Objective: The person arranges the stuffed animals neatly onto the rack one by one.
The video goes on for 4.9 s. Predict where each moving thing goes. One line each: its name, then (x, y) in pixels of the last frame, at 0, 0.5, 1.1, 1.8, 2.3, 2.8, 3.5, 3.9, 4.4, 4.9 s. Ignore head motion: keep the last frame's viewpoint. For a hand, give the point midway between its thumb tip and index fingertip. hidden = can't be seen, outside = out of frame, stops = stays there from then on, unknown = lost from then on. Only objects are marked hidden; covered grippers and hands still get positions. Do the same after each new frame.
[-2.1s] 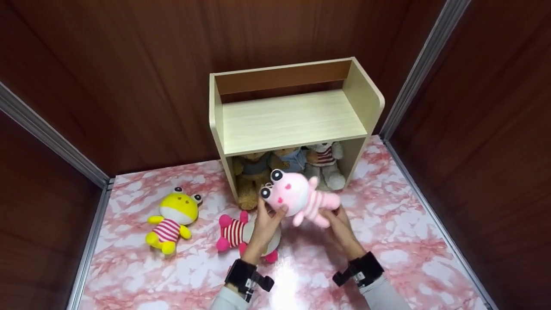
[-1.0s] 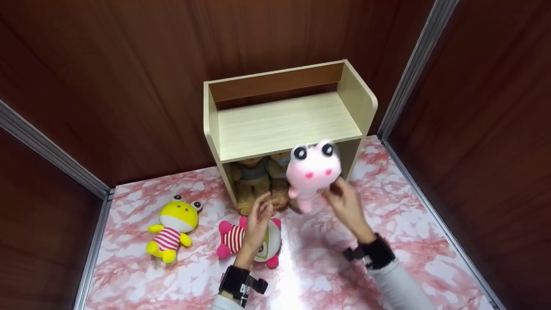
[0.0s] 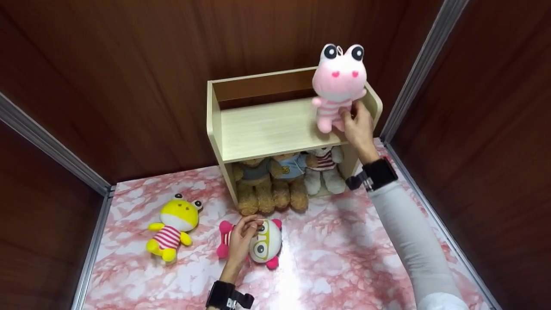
left hand: (260, 217) (260, 219) (260, 223) (259, 221) (253, 213) (252, 218) (247, 233) (243, 237) (242, 240) (252, 238)
right hand: (347, 102) (345, 97) (348, 96) (358, 142) (354, 173) (349, 187) (346, 192) (346, 192) (344, 195) (331, 199)

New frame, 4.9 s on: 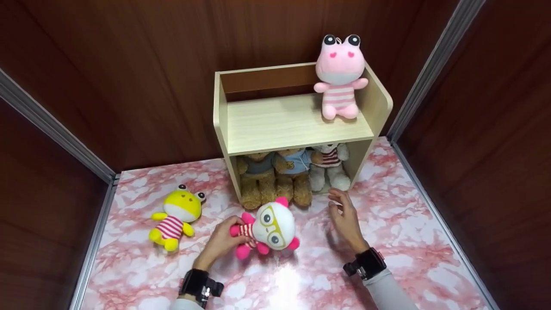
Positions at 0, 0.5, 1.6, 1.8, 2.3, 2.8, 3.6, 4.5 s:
pink and white panda plush with glasses: (265, 230) (270, 210) (287, 206) (280, 202) (284, 203) (296, 178) (295, 94) (292, 86)
left hand: (253, 230) (265, 222) (281, 218) (279, 216) (284, 217) (270, 212) (254, 219) (257, 228)
right hand: (334, 194) (312, 196) (308, 188) (301, 197) (296, 201) (308, 177) (310, 96) (308, 89)

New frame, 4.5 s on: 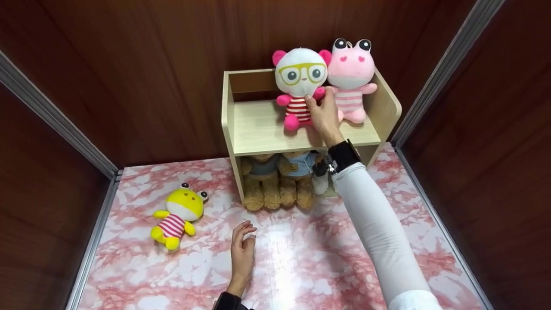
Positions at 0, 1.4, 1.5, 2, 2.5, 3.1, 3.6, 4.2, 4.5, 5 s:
yellow frog plush: (180, 215) (180, 215) (180, 215) (180, 215) (180, 215) (180, 215) (181, 216) (195, 211) (213, 210) (243, 216)
left hand: (260, 229) (227, 216) (223, 214) (198, 211) (181, 201) (167, 208) (173, 217) (192, 214) (210, 213) (240, 219)
right hand: (317, 92) (360, 163) (363, 168) (367, 190) (370, 197) (369, 199) (367, 199) (364, 198) (359, 197) (342, 198)

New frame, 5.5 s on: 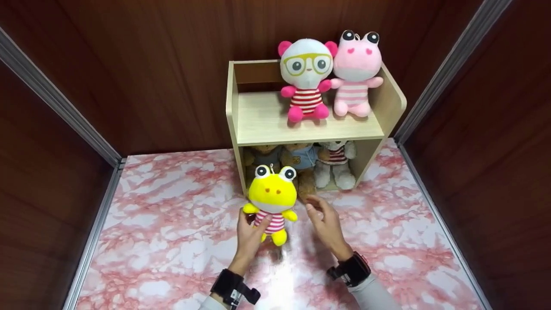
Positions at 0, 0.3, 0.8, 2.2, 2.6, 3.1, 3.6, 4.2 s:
yellow frog plush: (271, 205) (276, 205) (285, 195) (273, 99) (266, 82) (259, 79) stops
left hand: (267, 208) (273, 208) (279, 205) (247, 196) (245, 200) stops
right hand: (312, 198) (300, 201) (302, 194) (290, 117) (282, 102) (276, 97) stops

